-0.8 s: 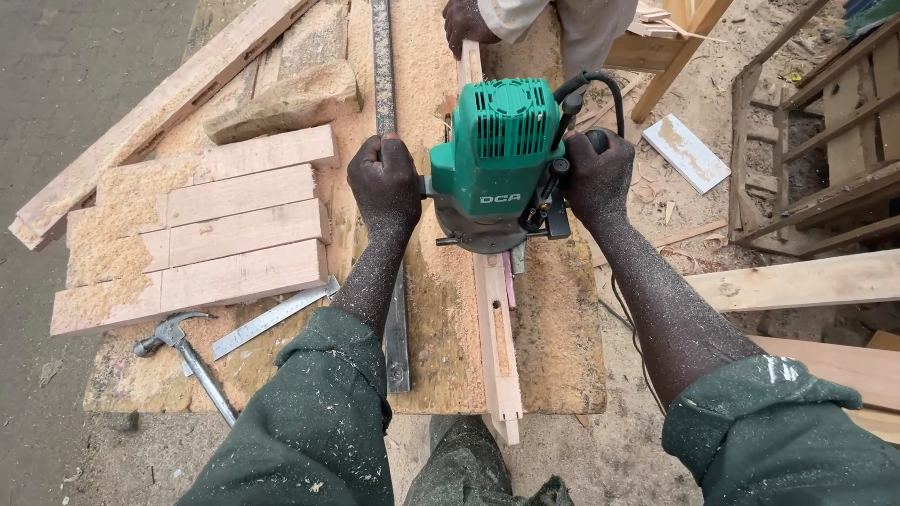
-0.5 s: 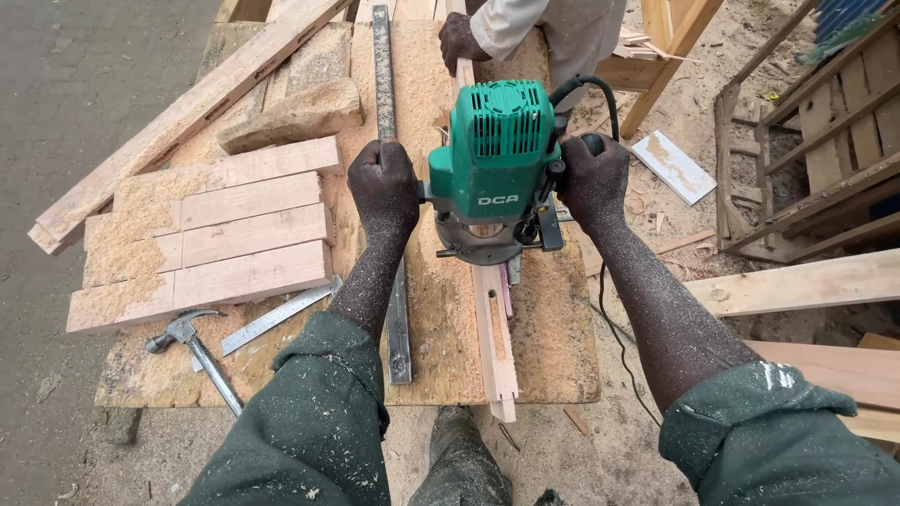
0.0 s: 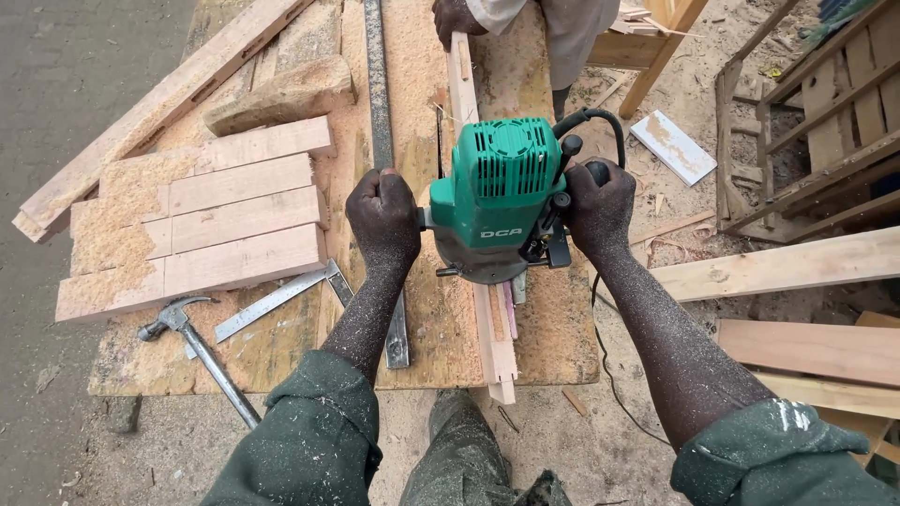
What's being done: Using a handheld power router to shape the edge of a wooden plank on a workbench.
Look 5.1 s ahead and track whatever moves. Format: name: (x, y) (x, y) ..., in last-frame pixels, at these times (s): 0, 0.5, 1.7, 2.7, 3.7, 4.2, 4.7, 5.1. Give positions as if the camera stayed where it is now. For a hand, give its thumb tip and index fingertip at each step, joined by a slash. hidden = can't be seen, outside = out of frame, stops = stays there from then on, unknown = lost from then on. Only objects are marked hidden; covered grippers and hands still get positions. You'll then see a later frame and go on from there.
green DCA power router: (501, 202) (497, 175) (487, 122) (492, 168) (495, 143) (496, 176) (495, 77) (484, 54)
left hand: (384, 171)/(402, 193) (381, 149)/(399, 170) (379, 92)/(394, 114) (384, 135)/(402, 158) (381, 111)/(398, 134) (388, 137)/(405, 161) (375, 38)/(393, 73) (372, 7)/(391, 40)
right hand: (582, 167)/(584, 190) (575, 141)/(576, 166) (562, 92)/(562, 114) (562, 133)/(567, 161) (578, 110)/(578, 136) (570, 134)/(573, 162) (568, 53)/(570, 81) (561, 19)/(559, 47)

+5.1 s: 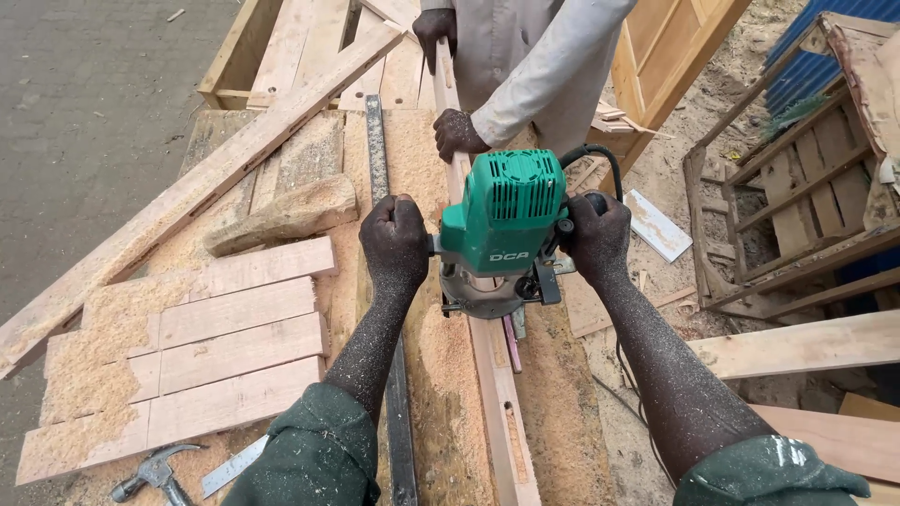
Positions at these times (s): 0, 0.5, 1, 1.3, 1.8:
green DCA power router: (503, 232) (496, 214) (496, 208) (494, 200) (494, 192)
left hand: (396, 195)/(413, 220) (395, 176)/(409, 201) (394, 171)/(409, 196) (393, 164)/(408, 190) (394, 156)/(409, 184)
right hand: (574, 197)/(574, 221) (564, 176)/(559, 205) (564, 170)/(561, 197) (559, 169)/(557, 192) (555, 151)/(558, 180)

